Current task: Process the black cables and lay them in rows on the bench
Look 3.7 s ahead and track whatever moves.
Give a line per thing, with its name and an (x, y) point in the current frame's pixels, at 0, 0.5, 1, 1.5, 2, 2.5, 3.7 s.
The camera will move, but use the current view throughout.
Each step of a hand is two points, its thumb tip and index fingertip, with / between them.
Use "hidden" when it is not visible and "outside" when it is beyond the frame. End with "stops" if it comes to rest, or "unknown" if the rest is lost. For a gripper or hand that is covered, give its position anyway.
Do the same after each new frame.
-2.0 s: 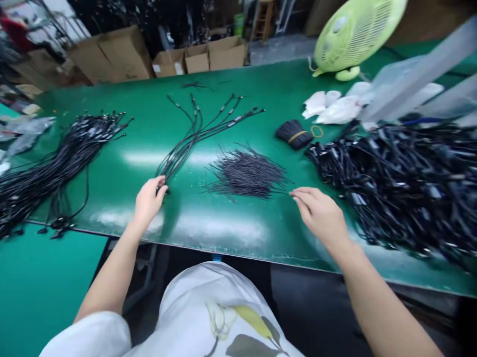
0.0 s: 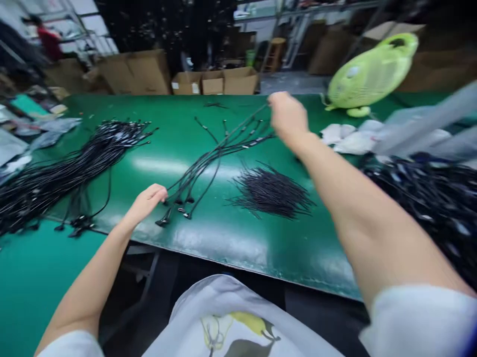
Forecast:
black cable with connectors: (216, 149) (232, 193) (238, 213) (293, 254) (286, 244) (307, 285) (271, 254)
left hand: (167, 190)/(166, 201) (222, 216)/(226, 216) (210, 219)/(221, 211) (279, 261)/(278, 272) (272, 245)/(271, 255) (290, 289)/(282, 303) (267, 261)/(258, 272)
right hand: (272, 103)/(273, 107) (262, 233)/(268, 236) (328, 234)/(312, 229) (291, 250)/(287, 246) (299, 235)/(282, 243) (321, 244)/(287, 248) (305, 237)/(295, 231)

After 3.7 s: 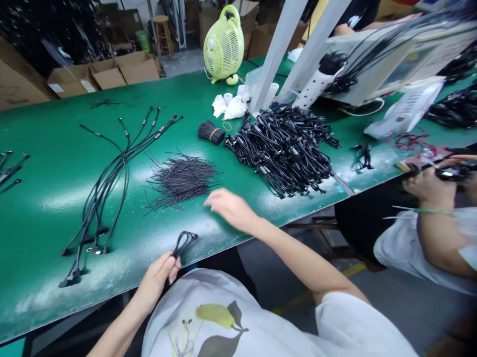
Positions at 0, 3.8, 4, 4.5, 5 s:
black cable with connectors: (181, 248) (197, 243) (192, 223) (198, 250) (205, 250)
left hand: (182, 256)/(184, 268) (208, 248)/(208, 238) (197, 229)/(197, 231) (199, 253)/(195, 260) (205, 248)/(206, 236)
right hand: (209, 212)/(204, 209) (198, 249)/(204, 260) (209, 249)/(212, 261) (197, 262)/(203, 249) (224, 247)/(225, 246)

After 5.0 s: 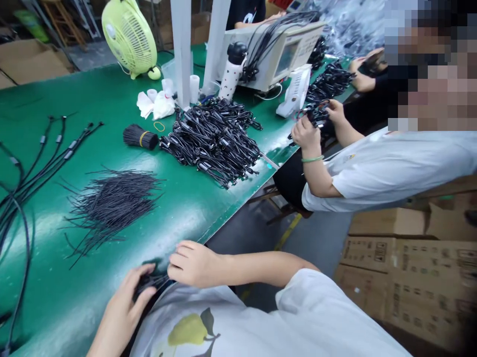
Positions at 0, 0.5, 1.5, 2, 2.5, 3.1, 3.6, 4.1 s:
black cable with connectors: (153, 282) (145, 258) (239, 131) hidden hidden hidden hidden hidden
black cable with connectors: (27, 228) (27, 228) (27, 228) hidden hidden outside outside (115, 217)
left hand: (154, 278)/(155, 261) (133, 266)/(137, 241) (117, 280)/(121, 269) unknown
right hand: (173, 270)/(177, 266) (151, 267)/(146, 251) (228, 141)/(235, 127) (212, 164)/(230, 141) (180, 219)/(176, 216) (128, 245)/(121, 239) outside (169, 173)/(182, 161)

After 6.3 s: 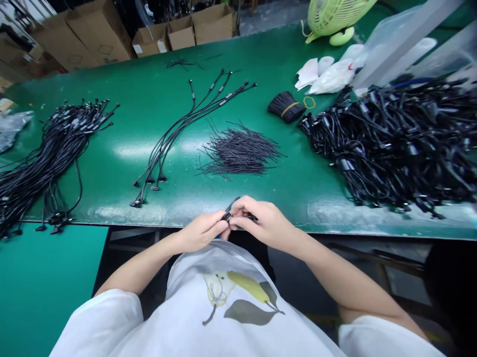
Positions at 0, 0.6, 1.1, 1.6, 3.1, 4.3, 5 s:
black cable with connectors: (232, 212) (227, 204) (242, 228) (248, 236) (238, 241) (214, 194) (231, 195)
thin black twist tie: hidden hidden hidden hidden hidden (275, 143) (293, 149)
left hand: (228, 219)/(232, 227) (235, 212)/(232, 222) (243, 231)/(241, 244) (254, 250)/(256, 246) (237, 249)/(228, 248) (212, 200)/(214, 209) (233, 200)/(234, 204)
right hand: (233, 218)/(231, 212) (241, 191)/(226, 194) (262, 209)/(239, 196) (245, 200)/(237, 204) (239, 250)/(244, 250) (282, 142)/(277, 144) (302, 148)/(298, 150)

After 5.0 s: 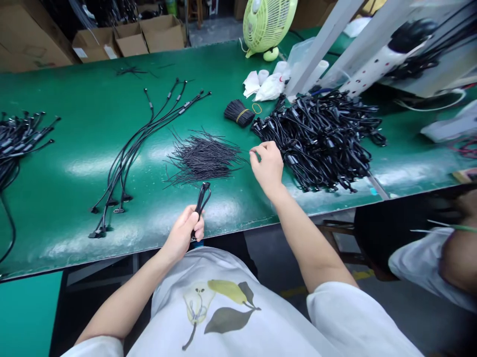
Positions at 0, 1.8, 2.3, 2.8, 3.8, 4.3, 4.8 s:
black cable with connectors: (200, 206) (219, 194) (201, 206) (200, 209) (220, 201) (378, 128) hidden
thin black twist tie: (247, 153) (220, 192) (213, 206) (206, 220) hidden hidden hidden
right hand: (254, 152)/(251, 153) (217, 197)/(217, 203) (214, 213)/(213, 214) (213, 213)/(220, 223) (221, 204)/(217, 197) (365, 127)/(373, 124) unknown

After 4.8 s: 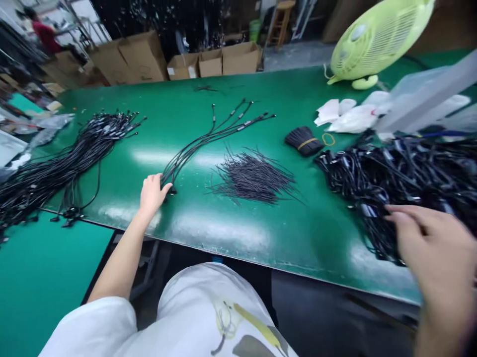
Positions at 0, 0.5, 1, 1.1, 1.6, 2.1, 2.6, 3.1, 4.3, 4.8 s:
black cable with connectors: (200, 141) (195, 141) (186, 153) (195, 136) (220, 192) (203, 198) (233, 228) (231, 227) (235, 280) (232, 277)
left hand: (171, 184)/(165, 176) (163, 175)/(166, 174) (128, 200)/(132, 208) (136, 197)/(141, 204) (215, 225)/(221, 230) (177, 204)/(188, 201) (223, 236)/(222, 249) (229, 233)/(233, 238) (245, 278)/(240, 286) (246, 266)/(247, 290)

